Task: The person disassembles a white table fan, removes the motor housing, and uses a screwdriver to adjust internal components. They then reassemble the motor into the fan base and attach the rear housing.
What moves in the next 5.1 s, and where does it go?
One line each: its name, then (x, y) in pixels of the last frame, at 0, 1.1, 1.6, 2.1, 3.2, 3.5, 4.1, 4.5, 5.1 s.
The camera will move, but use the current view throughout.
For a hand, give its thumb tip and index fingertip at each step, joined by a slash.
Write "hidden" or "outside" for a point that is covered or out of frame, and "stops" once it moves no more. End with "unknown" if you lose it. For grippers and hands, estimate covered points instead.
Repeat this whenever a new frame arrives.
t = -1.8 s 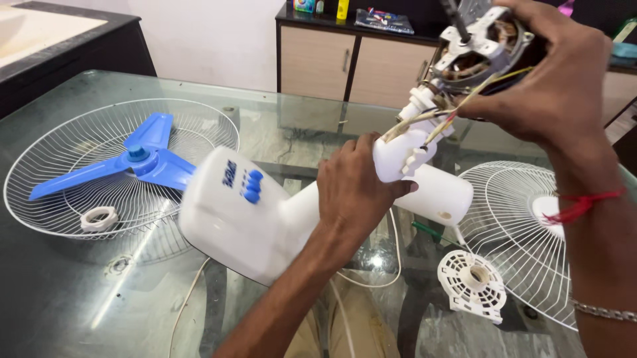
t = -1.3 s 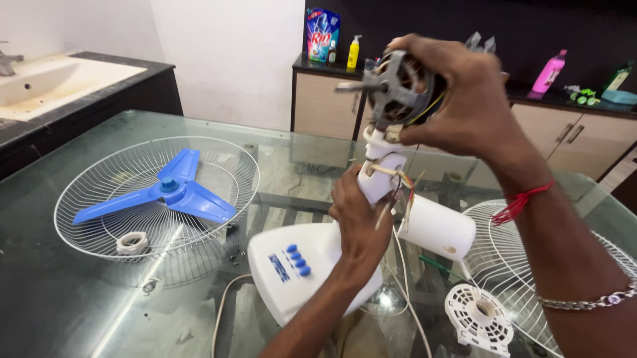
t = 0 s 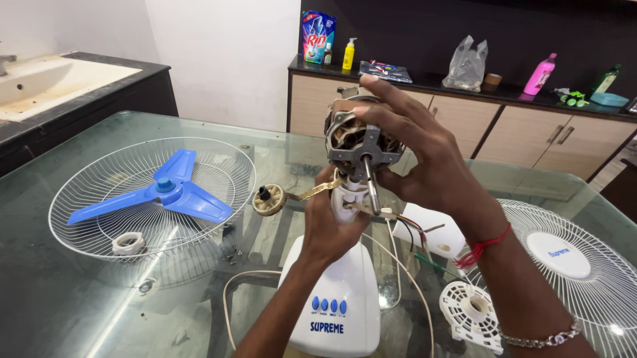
white table fan body with exposed motor: (343, 209) (344, 227) (344, 227) (343, 229) (344, 229) (345, 230) (345, 230) (348, 224) (344, 223)
left hand: (368, 208)/(343, 163) (333, 172)/(354, 148) (312, 191)/(333, 141) (323, 156)/(329, 152) (324, 191)/(355, 161) (316, 195)/(341, 157) (349, 239)/(340, 192) (371, 235)/(342, 206) (365, 237)/(354, 204)
right hand: (367, 172)/(361, 112) (384, 183)/(371, 179) (377, 202)/(374, 167) (373, 200)/(374, 172) (418, 167)/(395, 166) (423, 170)/(390, 168) (406, 181)/(393, 175) (384, 196)/(371, 193) (381, 201)/(376, 196)

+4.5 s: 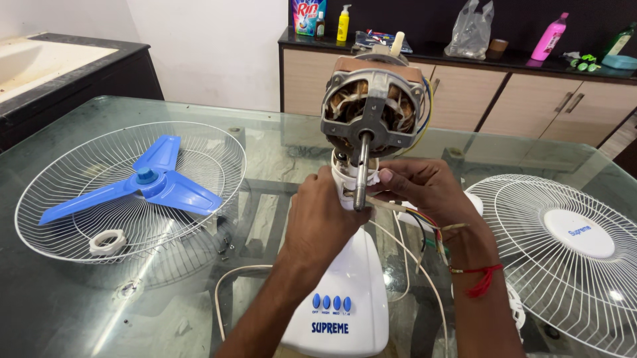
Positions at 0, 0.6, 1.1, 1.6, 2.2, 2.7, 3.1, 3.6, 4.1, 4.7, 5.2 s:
white table fan body with exposed motor: (346, 204) (342, 203) (346, 207) (343, 207) (343, 206) (347, 208) (345, 204) (338, 203) (328, 204) stops
left hand: (372, 215)/(339, 185) (366, 218)/(352, 183) (354, 226)/(358, 187) (322, 190)/(314, 165) (310, 145)/(314, 146) (342, 221)/(344, 164) (368, 209)/(350, 171) (353, 215)/(345, 182) (335, 219)/(333, 182) (310, 217)/(303, 185) (306, 205)/(286, 166)
right hand: (385, 173)/(371, 170) (382, 178)/(376, 173) (370, 188)/(382, 196) (369, 189)/(376, 195) (370, 189)/(377, 193) (383, 190)/(380, 172) (367, 205)/(356, 163) (360, 205)/(358, 183) (340, 213)/(344, 190) (449, 205)/(461, 182) (449, 238)/(457, 177)

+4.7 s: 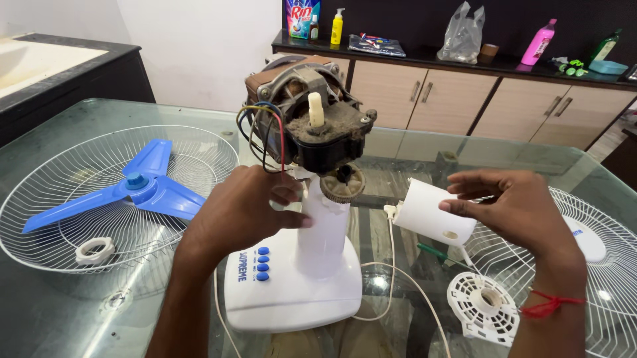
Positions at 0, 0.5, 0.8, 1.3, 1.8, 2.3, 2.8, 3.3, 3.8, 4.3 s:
white plastic rear motor housing: (434, 213) (434, 213) (428, 210) (437, 196) (537, 130) (544, 152) (511, 157) (567, 127) (559, 123) (498, 126)
left hand: (303, 221)/(295, 188) (298, 209)/(278, 169) (264, 178)/(272, 113) (215, 170)/(250, 86) (245, 131)/(195, 81) (368, 175)/(328, 151) (429, 224)/(409, 199) (386, 221)/(338, 186) (163, 97)/(254, 85) (202, 103)/(242, 85)
right hand: (443, 205)/(455, 183) (445, 238)/(452, 177) (449, 249)/(444, 187) (451, 228)/(461, 167) (514, 192)/(540, 125) (540, 212)/(565, 111) (521, 254)/(572, 107) (537, 239)/(539, 174) (517, 226)/(585, 92) (483, 227)/(565, 94)

